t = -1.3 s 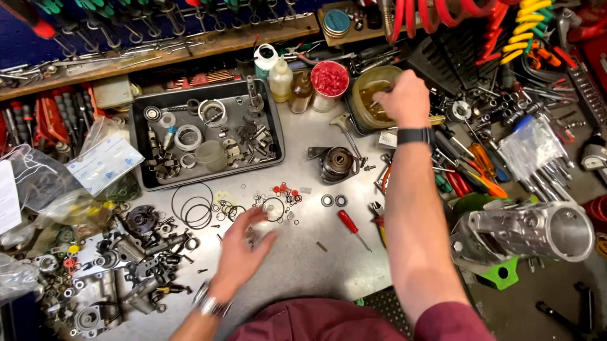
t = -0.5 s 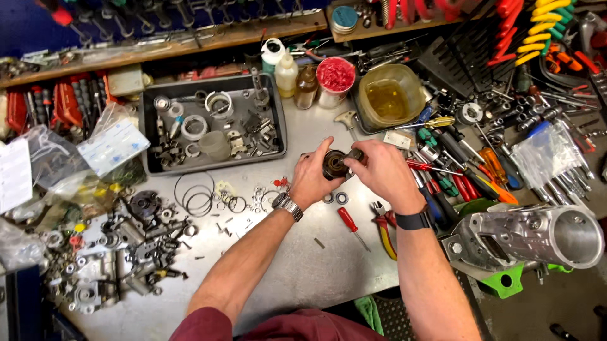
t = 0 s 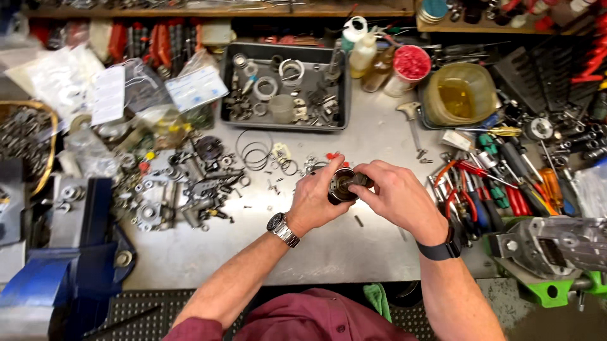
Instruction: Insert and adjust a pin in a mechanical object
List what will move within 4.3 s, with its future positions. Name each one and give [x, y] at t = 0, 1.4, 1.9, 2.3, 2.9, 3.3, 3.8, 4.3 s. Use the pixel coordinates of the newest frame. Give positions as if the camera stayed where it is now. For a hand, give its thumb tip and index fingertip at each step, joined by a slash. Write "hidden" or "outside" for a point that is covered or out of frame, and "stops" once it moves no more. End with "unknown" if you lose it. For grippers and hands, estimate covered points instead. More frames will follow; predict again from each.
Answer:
dark round metal pump housing with flange: [341, 187] [266, 259] [265, 262] [266, 264] [266, 260] [268, 257] [274, 253] [274, 254]
dark metal pin shaft: [356, 180] [270, 258] [275, 256] [274, 256] [277, 251] [263, 259] [270, 255] [270, 256]
left hand: [354, 202]/[344, 158] [284, 273]/[271, 230] [280, 273]/[269, 237] [280, 273]/[269, 238] [280, 271]/[268, 238] [286, 270]/[276, 234] [288, 267]/[282, 230] [287, 266]/[282, 231]
right hand: [358, 188]/[355, 173] [273, 270]/[275, 254] [275, 264]/[289, 256] [276, 268]/[280, 250] [275, 263]/[290, 251] [268, 269]/[268, 255] [272, 268]/[278, 254] [270, 267]/[281, 255]

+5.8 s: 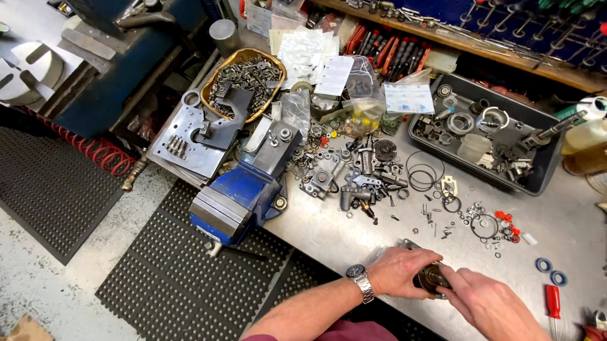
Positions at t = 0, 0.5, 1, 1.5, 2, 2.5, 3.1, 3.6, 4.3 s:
right hand: [442, 294]/[443, 270] [439, 287]/[457, 285] [439, 282]/[465, 288] [435, 279]/[462, 283] [436, 274]/[464, 285] [444, 283]/[471, 284] [448, 285]/[462, 276] [450, 290]/[457, 278] [444, 287]/[449, 275]

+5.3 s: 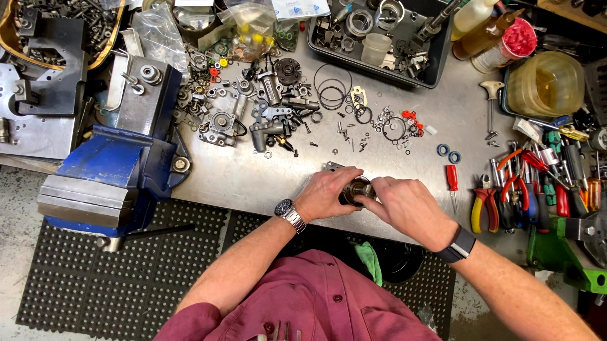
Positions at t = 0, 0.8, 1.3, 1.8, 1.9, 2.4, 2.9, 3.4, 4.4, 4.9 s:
dark metal pin shaft: [364, 190] [363, 190] [361, 188] [361, 188] [361, 188] [450, 114] [559, 89] [553, 89] [382, 188] [373, 192]
left hand: [357, 207]/[362, 170] [356, 207]/[362, 169] [358, 207]/[362, 170] [357, 207]/[361, 171] [358, 208]/[361, 172] [360, 207]/[361, 169] [370, 209]/[370, 167] [364, 206]/[366, 165] [368, 207]/[366, 183] [361, 198]/[363, 187]
right hand: [360, 201]/[379, 192] [355, 195]/[382, 194] [356, 196]/[379, 189] [352, 195]/[378, 193] [354, 195]/[379, 190] [445, 119]/[457, 122] [558, 86]/[585, 86] [542, 98]/[567, 91] [386, 196]/[386, 181] [375, 201]/[374, 186]

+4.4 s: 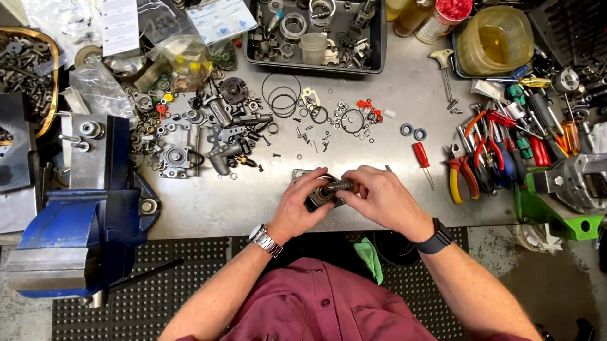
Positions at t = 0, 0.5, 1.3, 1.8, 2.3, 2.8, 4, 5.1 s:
dark metal pin shaft: [339, 187] [332, 192] [328, 194] [327, 195] stops
left hand: [335, 206]/[327, 184] [326, 200]/[325, 188] [326, 200]/[325, 189] [328, 200]/[324, 189] [327, 200]/[322, 190] [324, 200]/[321, 190] stops
right hand: [343, 194]/[341, 179] [335, 201]/[332, 186] [329, 205]/[327, 187] [328, 204]/[327, 188] [325, 206]/[326, 189] stops

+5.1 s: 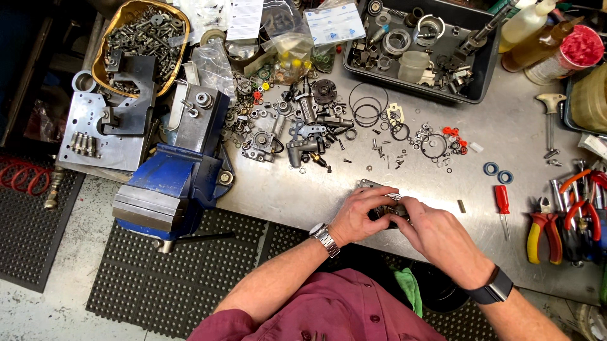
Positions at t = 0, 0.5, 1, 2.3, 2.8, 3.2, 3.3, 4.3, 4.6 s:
left hand: [391, 215]/[396, 205] [390, 215]/[396, 204] [390, 214]/[396, 204] [399, 233]/[395, 187] [397, 229]/[398, 193] stops
right hand: [393, 222]/[404, 206] [392, 222]/[404, 206] [393, 222]/[404, 205] [393, 221]/[407, 213] [390, 224]/[414, 214] [390, 220]/[413, 214] [392, 221]/[406, 212] [393, 218]/[401, 210] [392, 218]/[406, 213]

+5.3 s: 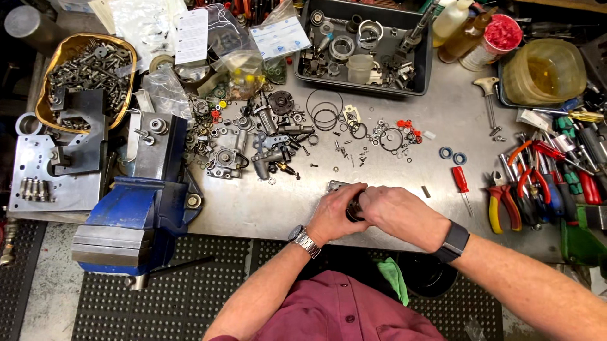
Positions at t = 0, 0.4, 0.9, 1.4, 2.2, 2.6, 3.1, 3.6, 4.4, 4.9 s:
right hand: [366, 217]/[374, 206] [361, 212]/[367, 206] [363, 215]/[371, 207] [357, 214]/[371, 208] [372, 209]/[367, 212] [352, 215]/[372, 205] [369, 211]/[364, 209] [355, 213]/[370, 205] stops

